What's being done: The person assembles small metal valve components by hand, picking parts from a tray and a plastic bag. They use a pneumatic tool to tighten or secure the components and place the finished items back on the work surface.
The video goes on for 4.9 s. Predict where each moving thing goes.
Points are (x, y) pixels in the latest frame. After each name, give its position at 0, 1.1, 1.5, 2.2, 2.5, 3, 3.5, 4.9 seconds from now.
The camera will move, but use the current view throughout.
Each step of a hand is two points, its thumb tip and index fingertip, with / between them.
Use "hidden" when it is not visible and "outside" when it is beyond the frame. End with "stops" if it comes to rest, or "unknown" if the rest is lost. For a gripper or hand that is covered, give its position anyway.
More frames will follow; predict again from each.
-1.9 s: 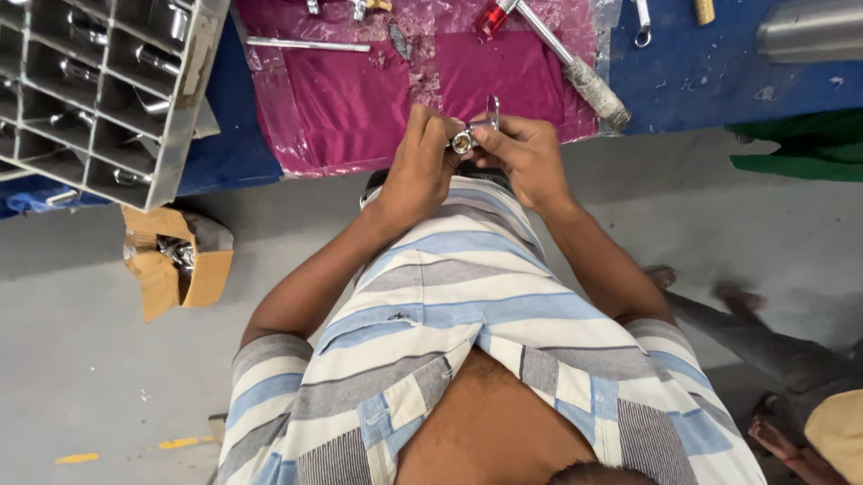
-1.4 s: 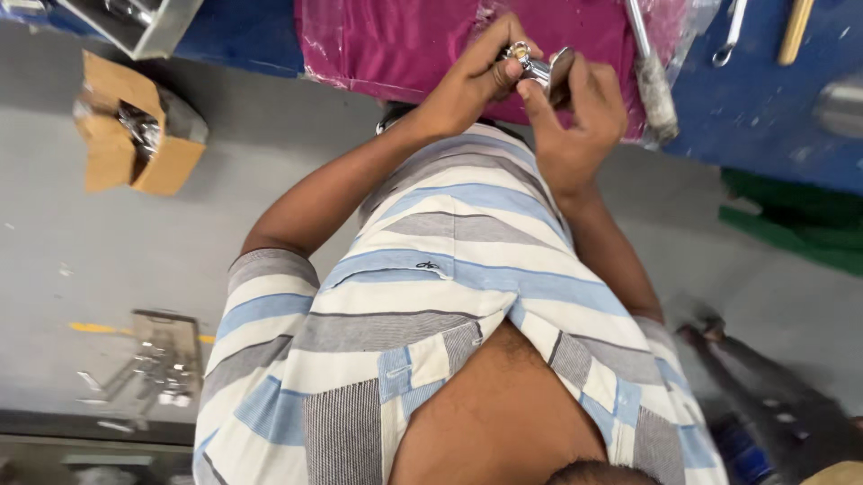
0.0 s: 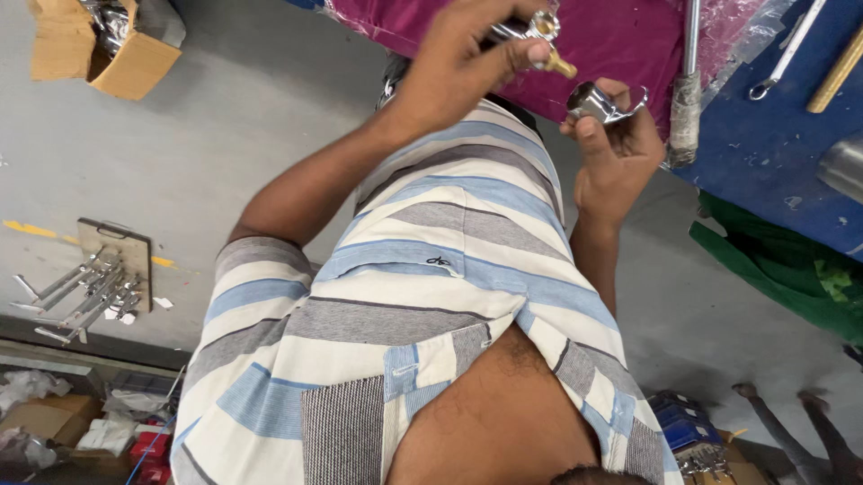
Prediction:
chrome valve body with brass stem: (534, 30) (567, 13) outside outside outside hidden hidden hidden
chrome lever handle: (601, 104) (586, 28) outside outside outside (528, 79) (559, 89) (562, 99)
pneumatic screwdriver: hidden hidden hidden hidden hidden (786, 175) (683, 194) (669, 164)
left hand: (543, 45)/(544, 31) (571, 42)/(576, 25) outside outside outside (538, 33)/(551, 76) (570, 39)/(579, 73) (576, 53)/(578, 86)
right hand: (592, 113)/(608, 85) (557, 41)/(593, 14) outside unknown

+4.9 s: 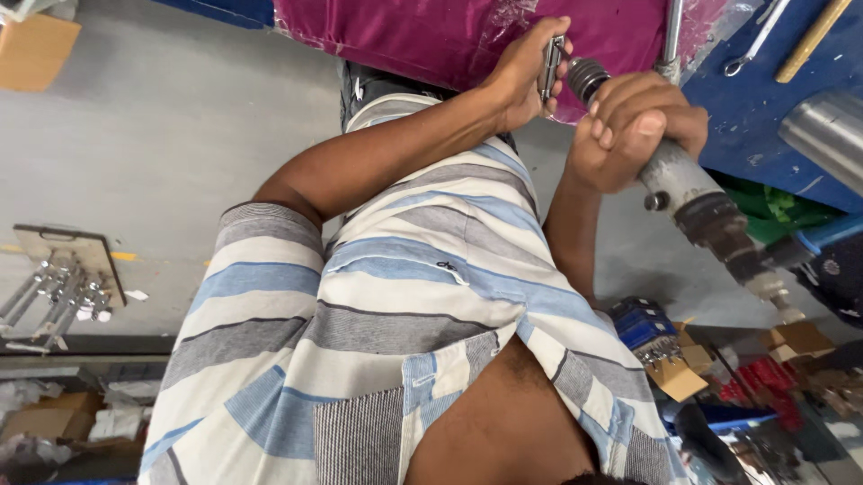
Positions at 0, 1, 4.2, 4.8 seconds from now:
chrome lever handle: (550, 67) outside hidden hidden
chrome valve body with brass stem: hidden hidden (443, 15) (539, 66)
pneumatic screwdriver: (670, 175) outside hidden hidden
left hand: (564, 20)/(565, 53) (510, 1)/outside (444, 36)/outside (526, 73)/(552, 50)
right hand: (647, 115)/(634, 125) (552, 11)/outside outside (594, 71)/(585, 39)

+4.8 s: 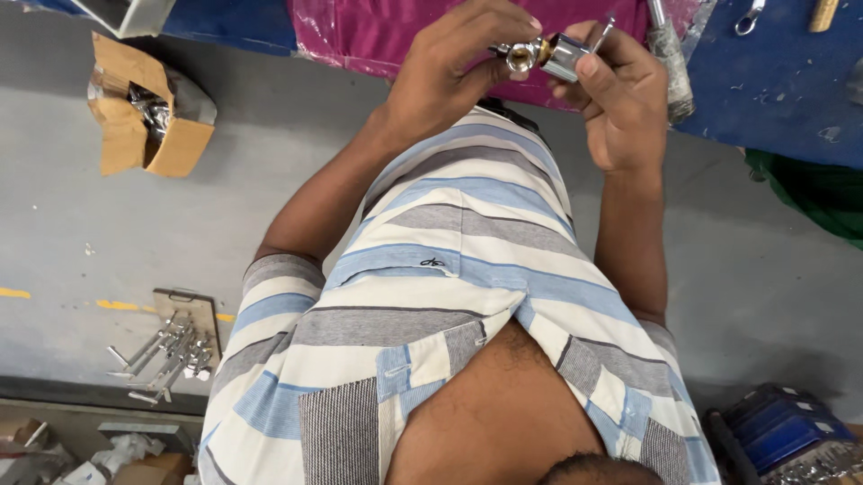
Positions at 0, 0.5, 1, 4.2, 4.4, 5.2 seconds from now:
chrome valve body with brass stem: (520, 55) (532, 58) outside hidden hidden hidden
chrome lever handle: (572, 57) (574, 42) (543, 33) outside (423, 29) (524, 78)
pneumatic screwdriver: hidden hidden hidden outside outside (649, 193)
left hand: (513, 68)/(526, 33) (522, 55)/(541, 26) outside outside (427, 10)/outside (530, 33)/(541, 62)
right hand: (588, 58)/(577, 35) (584, 43)/(570, 21) (518, 53)/(556, 4) outside outside (608, 149)/(617, 150)

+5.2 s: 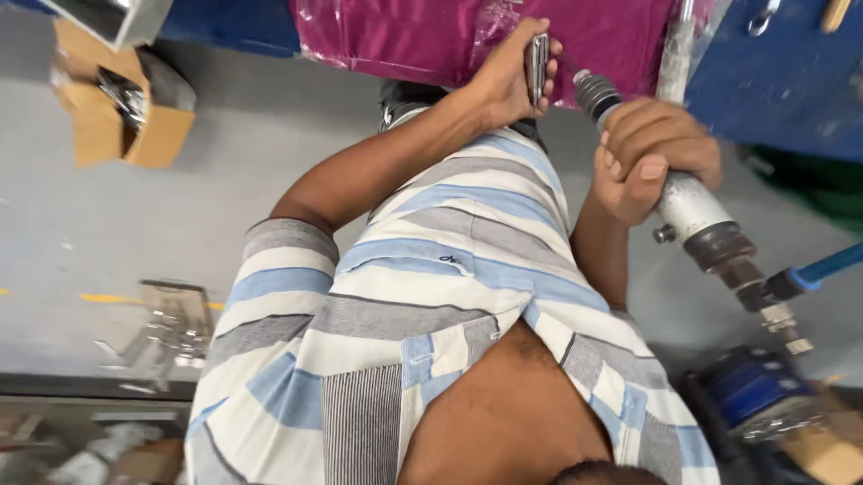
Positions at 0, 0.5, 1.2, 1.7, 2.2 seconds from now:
chrome lever handle: (537, 67) (564, 69) (565, 95) (568, 105) (511, 70)
pneumatic screwdriver: (684, 198) (682, 154) (677, 172) (690, 158) (612, 153)
left hand: (545, 22)/(554, 52) (566, 22)/(575, 51) (564, 51)/(576, 79) (566, 65)/(580, 89) (510, 50)/(536, 72)
right hand: (645, 156)/(650, 154) (637, 105)/(641, 110) (642, 120)/(641, 126) (653, 109)/(648, 121) (571, 115)/(575, 124)

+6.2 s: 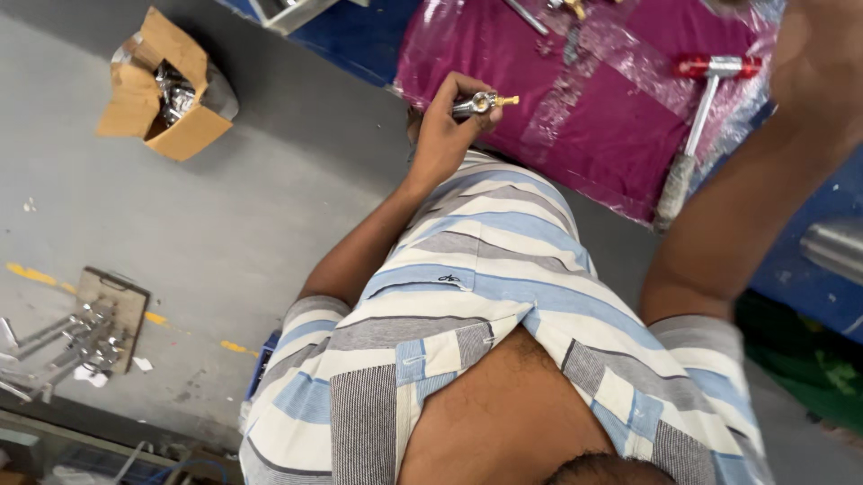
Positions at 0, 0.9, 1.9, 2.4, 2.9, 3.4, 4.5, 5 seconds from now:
chrome valve body with brass stem: (480, 104) (567, 127) (591, 123) (571, 108) (587, 107) (597, 109) hidden (605, 20)
chrome lever handle: hidden (608, 144) (610, 147) (646, 153) (606, 136) (608, 137) (598, 107) (602, 42)
left hand: (500, 111)/(487, 95) (567, 135)/(580, 110) (591, 124)/(592, 128) (567, 103)/(573, 113) (583, 108)/(594, 115) (592, 117)/(600, 123) (587, 105)/(595, 102) (611, 67)/(611, 35)

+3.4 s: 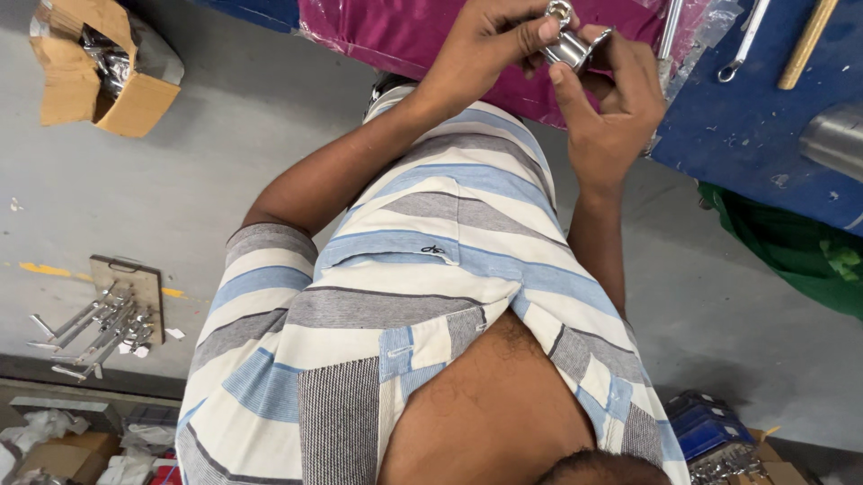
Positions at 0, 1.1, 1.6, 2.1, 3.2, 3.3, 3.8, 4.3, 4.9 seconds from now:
chrome valve body with brass stem: (557, 13) hidden outside hidden hidden hidden hidden hidden hidden
chrome lever handle: (573, 50) (564, 7) outside outside (560, 89) (559, 91) (555, 103) (564, 104) (562, 85)
pneumatic screwdriver: hidden hidden hidden outside (666, 147) (672, 147) (690, 153) (647, 135) (686, 129)
left hand: (550, 27)/(564, 31) (552, 5)/outside outside outside (573, 44)/(576, 79) (572, 48)/(574, 83) (569, 58)/(569, 94) (576, 61)/(578, 95) (572, 36)/(577, 72)
right hand: (556, 65)/(590, 29) (535, 33)/outside outside outside (640, 107)/(640, 110) (645, 108)/(641, 112) (661, 99)/(649, 112) (613, 78)/(611, 96) (648, 78)/(664, 90)

